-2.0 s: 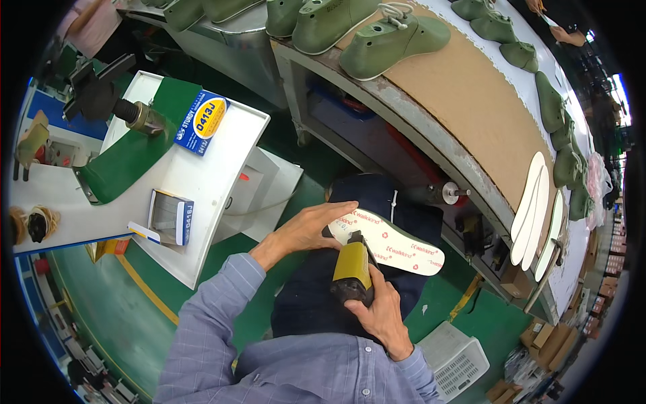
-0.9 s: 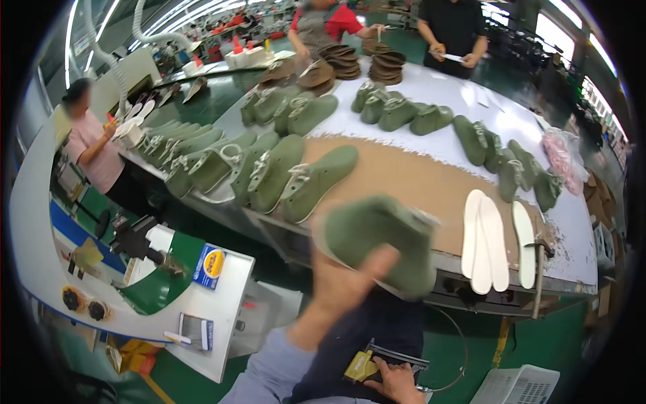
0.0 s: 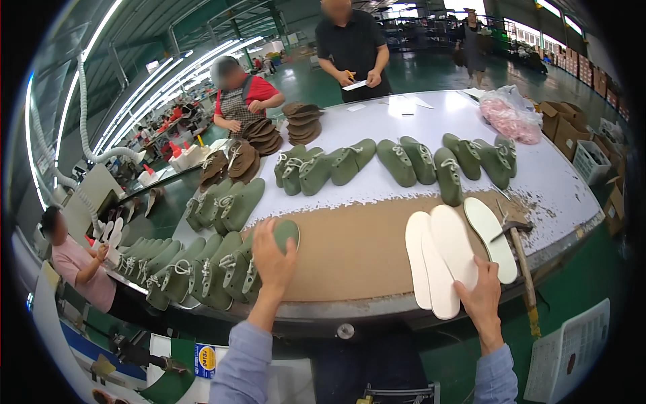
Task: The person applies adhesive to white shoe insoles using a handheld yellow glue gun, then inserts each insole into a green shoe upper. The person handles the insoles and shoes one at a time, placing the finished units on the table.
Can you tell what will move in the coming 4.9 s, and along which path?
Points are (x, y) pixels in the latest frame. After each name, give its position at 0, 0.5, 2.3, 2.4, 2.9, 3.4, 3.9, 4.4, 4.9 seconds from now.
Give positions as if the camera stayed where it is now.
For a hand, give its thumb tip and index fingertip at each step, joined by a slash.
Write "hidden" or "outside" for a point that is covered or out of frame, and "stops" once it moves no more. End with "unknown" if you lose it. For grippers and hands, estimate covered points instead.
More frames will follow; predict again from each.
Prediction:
yellow pneumatic gun: (369, 399) hidden hidden hidden hidden outside (412, 400) (396, 392) (374, 393)
green shoe last with white insole: (277, 248) (272, 262) stops
green shoe last: (288, 166) (290, 164) (309, 341) (287, 347) (323, 365) (355, 378) (354, 378) (354, 379) (359, 376)
white insole: (454, 247) (509, 244) (322, 335) (315, 346) (350, 370) (356, 374) (354, 374) (353, 375) (361, 370)
left hand: (287, 242)/(272, 221) (307, 177)/(290, 171) (335, 399)/(336, 386) outside/(349, 397) (386, 377)/(380, 350) (387, 379)/(381, 351) (383, 381)/(381, 353) (384, 382)/(384, 353) (339, 393)/(332, 369)
right hand: (460, 283)/(475, 262) (486, 275)/(492, 264) (326, 387)/(339, 352) (341, 385)/(340, 358) (385, 375)/(390, 354) outside outside/(413, 401) outside/(404, 385) outside/(376, 388)

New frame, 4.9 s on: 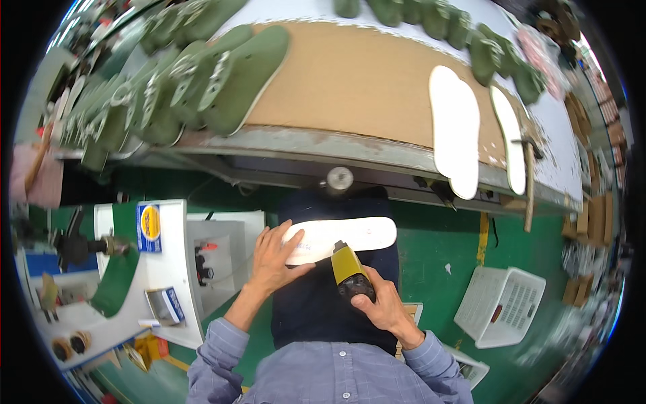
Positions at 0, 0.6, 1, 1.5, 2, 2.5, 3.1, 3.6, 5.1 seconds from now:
yellow pneumatic gun: (349, 271) (323, 274) (343, 299) (341, 282) (337, 287) (344, 269) hidden hidden hidden
green shoe last: (335, 245) (332, 245) (332, 242) (346, 245) (311, 42) (313, 8) (285, 1) stops
green shoe last: (346, 7) (346, 7) (346, 7) (346, 7) (346, 7) (346, 7) outside (330, 54) (341, 245)
white insole: (509, 139) (509, 139) (509, 139) (509, 139) (509, 139) (502, 134) (512, 133) (466, 131) (335, 238)
left hand: (308, 265)/(303, 232) (306, 268)/(288, 227) (308, 269)/(292, 225) (378, 248)/(382, 197) (312, 71)/(283, 50) (312, 25)/(294, 16) (361, 5)/outside (297, 70)/(292, 72) (357, 256)/(358, 223)
right hand: (346, 300)/(356, 266) (316, 305)/(322, 266) (336, 326)/(342, 285) (351, 302)/(356, 283) (377, 279)/(383, 262) (498, 174)/(509, 168) (517, 182)/(533, 170) (449, 194)/(444, 168) (364, 252)/(372, 223)

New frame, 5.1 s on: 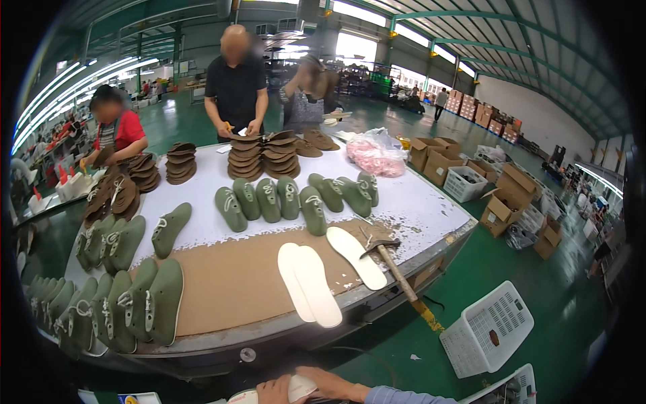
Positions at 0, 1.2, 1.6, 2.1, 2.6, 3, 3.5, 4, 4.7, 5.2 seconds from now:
yellow pneumatic gun: hidden outside (332, 403) outside outside outside outside outside outside (303, 392)
green shoe last: (286, 395) (273, 399) (276, 401) (276, 402) (280, 391) (288, 394) (287, 392) (280, 390) (205, 257) (176, 224)
left hand: (303, 397)/(288, 376) (300, 401)/(287, 374) (304, 401)/(293, 375) (303, 402)/(293, 376) outside/(248, 395) outside/(250, 392) outside/(250, 386) (305, 381)/(286, 347) (208, 268)/(185, 246) (181, 227)/(172, 205)
right hand: (307, 392)/(298, 371) outside outside/(337, 393) outside/(322, 401) outside outside outside outside outside (340, 364)/(348, 350)

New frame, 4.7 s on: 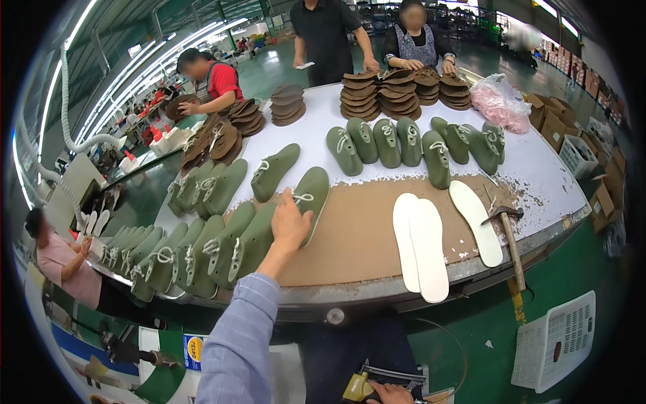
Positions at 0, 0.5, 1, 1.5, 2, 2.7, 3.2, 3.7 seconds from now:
yellow pneumatic gun: (359, 387) (375, 369) hidden hidden hidden hidden hidden (359, 393)
green shoe last: (308, 202) (277, 167) (279, 176) stops
green shoe last: (344, 150) (344, 150) (337, 149) (331, 217) (324, 242) (326, 333) (332, 363) (346, 364)
white insole: (429, 250) (429, 250) (429, 250) (433, 237) (412, 229) (338, 321) (323, 364) (347, 360)
left hand: (310, 214)/(287, 189) (284, 169)/(274, 147) (339, 154)/(326, 134) (307, 242)/(303, 210) (319, 265)/(305, 240) (320, 369)/(309, 356) (366, 368)/(352, 340) (377, 364)/(366, 339)
right hand: (370, 402)/(372, 382) (426, 345)/(439, 331) (442, 298)/(448, 296) (426, 281)/(441, 259) (441, 266)/(443, 242) (325, 373)/(341, 337) (361, 366)/(348, 352) (388, 379)/(396, 365)

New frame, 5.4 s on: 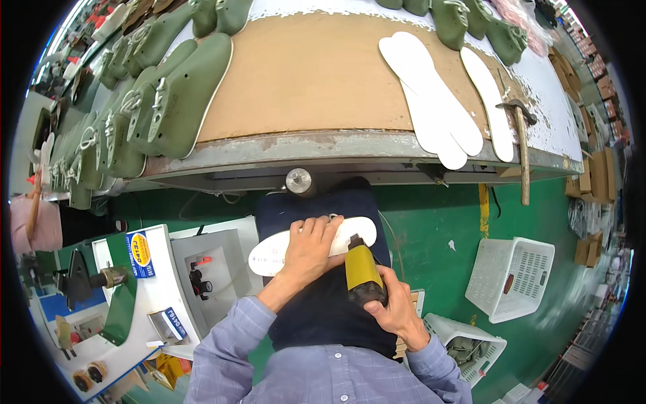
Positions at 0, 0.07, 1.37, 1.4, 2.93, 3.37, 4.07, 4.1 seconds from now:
yellow pneumatic gun: (362, 271) (360, 274) (336, 305) (336, 302) hidden hidden hidden hidden
green shoe last: (311, 251) (311, 252) (318, 242) (319, 239) (261, 13) stops
green shoe last: outside outside outside outside outside outside (301, 123) (302, 138)
white insole: (488, 103) (488, 103) (488, 103) (488, 103) (484, 95) (507, 132) (365, 141) (360, 144)
left hand: (344, 256)/(340, 218) (343, 255)/(340, 216) (298, 270)/(277, 229) (302, 268)/(281, 226) outside outside (254, 170)/(245, 157) (252, 202)/(243, 182)
right hand: (357, 304)/(372, 266) (356, 305)/(370, 268) (332, 330)/(340, 287) (334, 330)/(345, 286) (494, 135)/(504, 127) (517, 182)/(534, 167) (354, 212)/(365, 182) (340, 212)/(351, 183)

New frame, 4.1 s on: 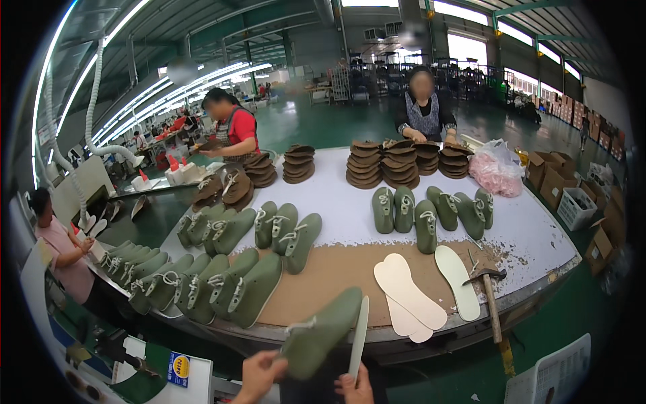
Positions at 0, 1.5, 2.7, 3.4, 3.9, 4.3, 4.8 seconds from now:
green shoe last: (320, 333) (321, 401) stops
white insole: (358, 336) (322, 396) (324, 396) (316, 396) (305, 399) stops
left hand: (286, 363)/(281, 353) outside/(341, 383) outside/(347, 384) outside/(349, 382) outside/(295, 393) outside/(291, 389) outside/(290, 388)
right hand: (342, 376)/(352, 360) outside/(368, 401) outside outside outside outside outside

